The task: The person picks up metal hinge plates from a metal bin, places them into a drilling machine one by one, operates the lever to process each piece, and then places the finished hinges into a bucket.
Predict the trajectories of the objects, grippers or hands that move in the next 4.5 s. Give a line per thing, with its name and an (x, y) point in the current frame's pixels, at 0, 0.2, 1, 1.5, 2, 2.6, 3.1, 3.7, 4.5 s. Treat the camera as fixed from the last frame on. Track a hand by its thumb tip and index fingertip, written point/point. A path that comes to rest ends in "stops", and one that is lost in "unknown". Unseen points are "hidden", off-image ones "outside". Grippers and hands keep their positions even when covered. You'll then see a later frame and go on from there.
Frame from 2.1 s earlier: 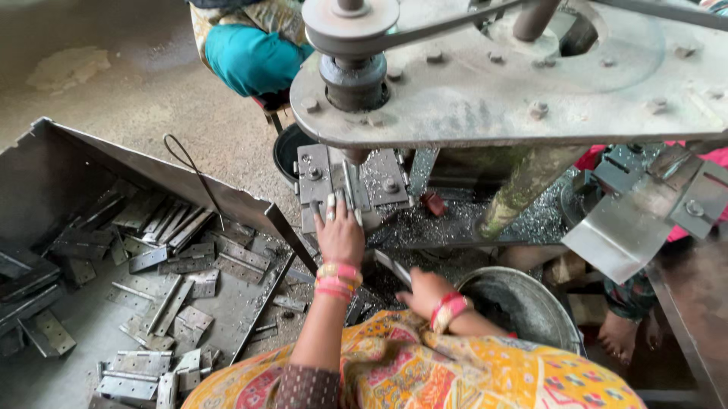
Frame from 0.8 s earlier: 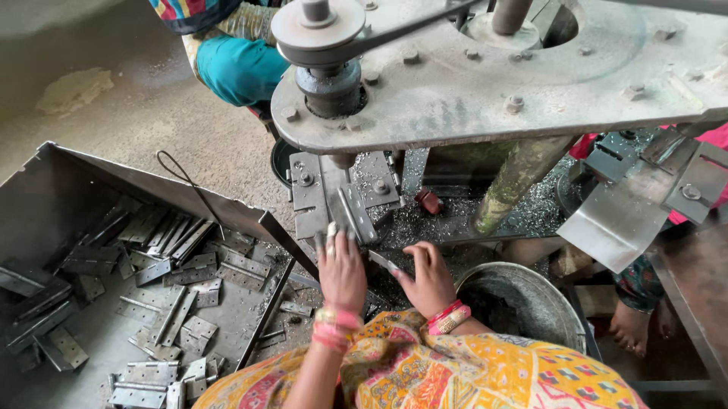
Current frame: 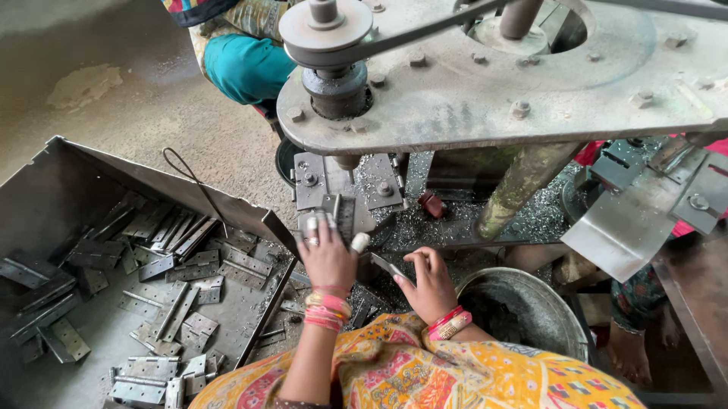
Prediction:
metal drill lever handle: (387, 266) (389, 270) (398, 286) (396, 278) (394, 272) (396, 274) (405, 262) (409, 268) (397, 277)
steel hinge plate: (336, 216) (349, 211) (345, 194) (346, 188) (344, 185) (342, 174) stops
steel hinge plate: (175, 310) (175, 310) (175, 310) (175, 310) (175, 310) (175, 310) (175, 310) (197, 299) (331, 218)
left hand: (359, 241)/(326, 217) (367, 235)/(348, 225) (355, 215)/(342, 209) (353, 211)/(349, 204) (352, 216)/(349, 211) (347, 205)/(345, 201) (261, 253)/(244, 246) (213, 309)/(206, 310) (338, 246)/(324, 216)
right hand: (397, 279)/(409, 260) (398, 283)/(409, 263) (407, 309)/(421, 296) (405, 304)/(419, 290) (405, 301)/(419, 289) (406, 301)/(419, 292) (416, 291)/(434, 282) (420, 294)/(436, 286) (403, 300)/(420, 290)

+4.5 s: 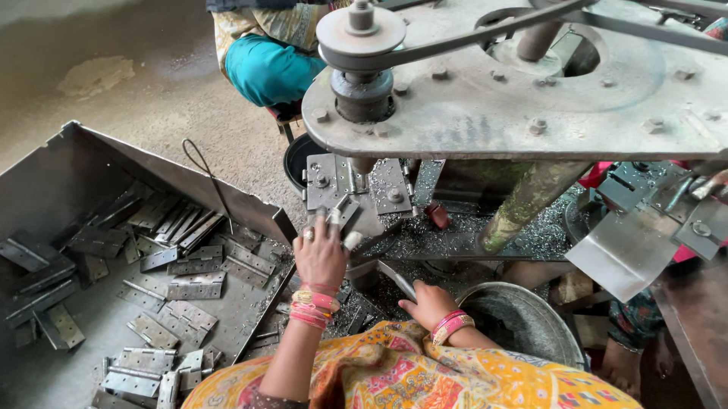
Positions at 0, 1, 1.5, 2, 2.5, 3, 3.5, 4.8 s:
steel hinge plate: (341, 212) (361, 208) (359, 209) (355, 197) (356, 185) (351, 182) (362, 219) (354, 198)
left hand: (342, 243)/(331, 213) (367, 234)/(358, 229) (359, 238)/(355, 228) (361, 235)/(356, 225) (360, 222)/(356, 216) (351, 203)/(350, 203) (364, 252)/(361, 242) (368, 228)/(355, 221)
right hand: (401, 303)/(418, 294) (398, 302)/(417, 289) (406, 310)/(420, 300) (408, 315)/(422, 304) (407, 321)/(420, 308) (408, 318)/(420, 308) (397, 276)/(412, 256) (399, 287)/(411, 269)

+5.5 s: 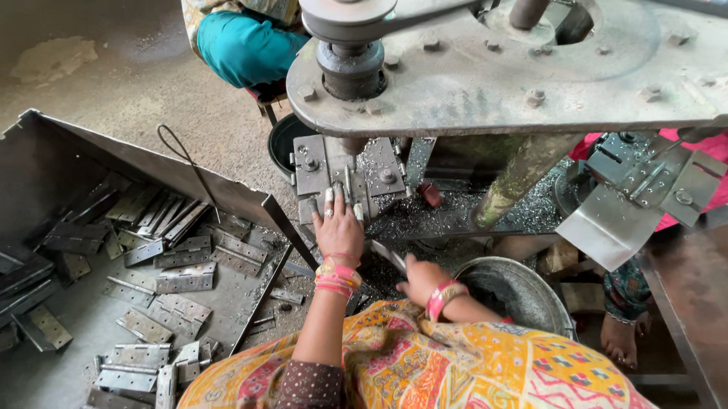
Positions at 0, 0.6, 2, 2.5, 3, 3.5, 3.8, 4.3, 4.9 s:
metal drill lever handle: (389, 257) (388, 255) (394, 268) (402, 249) (401, 249) (393, 254) (391, 257) (393, 261) (394, 273)
steel hinge plate: (347, 185) (347, 184) (338, 162) (339, 156) (339, 156) (339, 156) (339, 156) (339, 156) hidden
steel hinge plate: (166, 386) (166, 386) (166, 386) (166, 386) (167, 381) (186, 269) (339, 195) (358, 209) (347, 188)
left hand: (353, 218)/(346, 207) (350, 215)/(346, 204) (344, 188)/(343, 185) (202, 309)/(194, 311) (176, 395)/(168, 387) (200, 288)/(196, 271) (341, 217)/(331, 190) (374, 233)/(350, 213) (356, 215)/(347, 206)
right hand: (400, 286)/(414, 271) (399, 285)/(413, 271) (405, 289)/(418, 279) (413, 273)/(432, 266) (410, 272)/(428, 264) (402, 279)/(419, 269) (398, 281)/(415, 270) (394, 286)/(413, 270) (406, 294)/(418, 282)

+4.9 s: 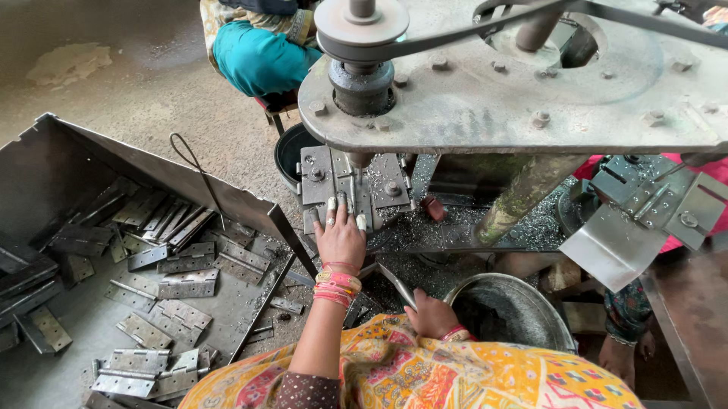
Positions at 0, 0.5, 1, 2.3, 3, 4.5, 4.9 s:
metal drill lever handle: (395, 283) (394, 280) (393, 268) (387, 269) (385, 262) (393, 270) (392, 272)
steel hinge plate: (351, 198) (350, 188) (350, 176) (367, 227) (336, 208) (350, 188) (352, 192)
left hand: (359, 224)/(350, 214) (355, 213)/(347, 203) (355, 205)/(352, 202) (358, 251)/(355, 238) (344, 237)/(324, 217) (353, 219)/(347, 205) (357, 222)/(351, 213)
right hand: (406, 305)/(418, 292) (406, 304)/(418, 294) (401, 297)/(417, 286) (396, 268)/(417, 244) (394, 275)/(411, 253) (402, 298)/(416, 287) (400, 301)/(416, 286)

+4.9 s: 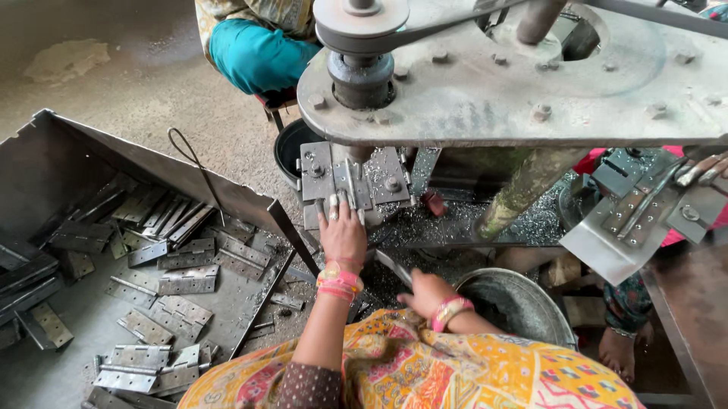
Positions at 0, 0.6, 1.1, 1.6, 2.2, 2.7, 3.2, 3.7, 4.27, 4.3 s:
metal drill lever handle: (392, 267) (397, 258) (405, 263) (404, 240) (411, 242) (409, 242) (408, 244) (411, 247) (405, 256) (404, 256)
steel hinge plate: (350, 186) (353, 167) (351, 151) stops
steel hinge plate: (126, 378) (126, 378) (126, 378) (118, 369) (154, 364) (156, 366) (145, 363) (139, 373) (276, 226) (289, 218)
left hand: (356, 217)/(351, 208) (355, 202)/(353, 196) (344, 212)/(343, 205) (174, 318)/(146, 331) (174, 382)/(165, 370) (194, 371)/(163, 371) (175, 370)/(167, 364) (135, 380)/(116, 377) (266, 243)/(261, 221) (278, 231)/(275, 209)
right hand: (401, 295)/(417, 280) (403, 289)/(419, 275) (411, 289)/(425, 281) (416, 259)/(429, 247) (421, 264)/(434, 249) (419, 263)/(432, 248) (417, 264)/(430, 251) (419, 268)/(432, 255) (413, 277)/(426, 266) (412, 277)/(426, 267)

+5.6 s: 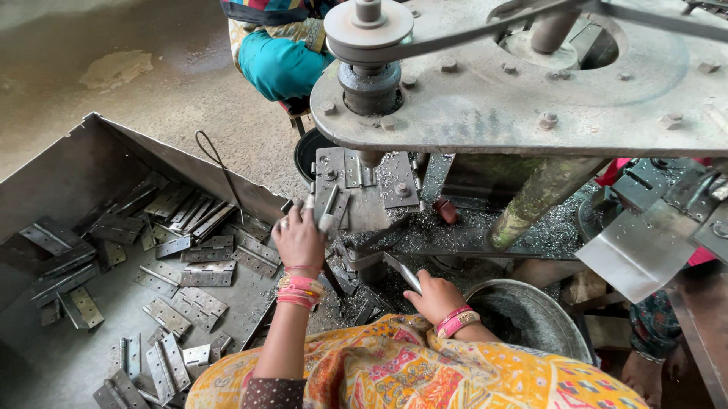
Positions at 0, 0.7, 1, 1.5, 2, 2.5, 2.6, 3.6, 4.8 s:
metal drill lever handle: (402, 270) (406, 280) (405, 280) (408, 277) (406, 291) (407, 288) (408, 290) (398, 267) (398, 268)
steel hinge plate: (330, 209) (367, 196) (370, 204) (364, 186) (362, 195) (365, 185) (367, 188) (369, 213) (365, 202)
left hand: (318, 227)/(308, 203) (373, 223)/(363, 215) (375, 229)/(366, 221) (370, 213)/(362, 205) (367, 221)/(361, 210) (369, 209)/(366, 204) (368, 214)/(364, 210) (369, 249)/(367, 233) (375, 229)/(363, 222)
right hand: (406, 294)/(422, 284) (416, 308)/(427, 298) (417, 308)/(430, 293) (417, 307)/(431, 297) (416, 314)/(428, 306) (417, 312)/(430, 303) (418, 315)/(431, 305) (406, 275)/(425, 250) (406, 298)/(421, 280)

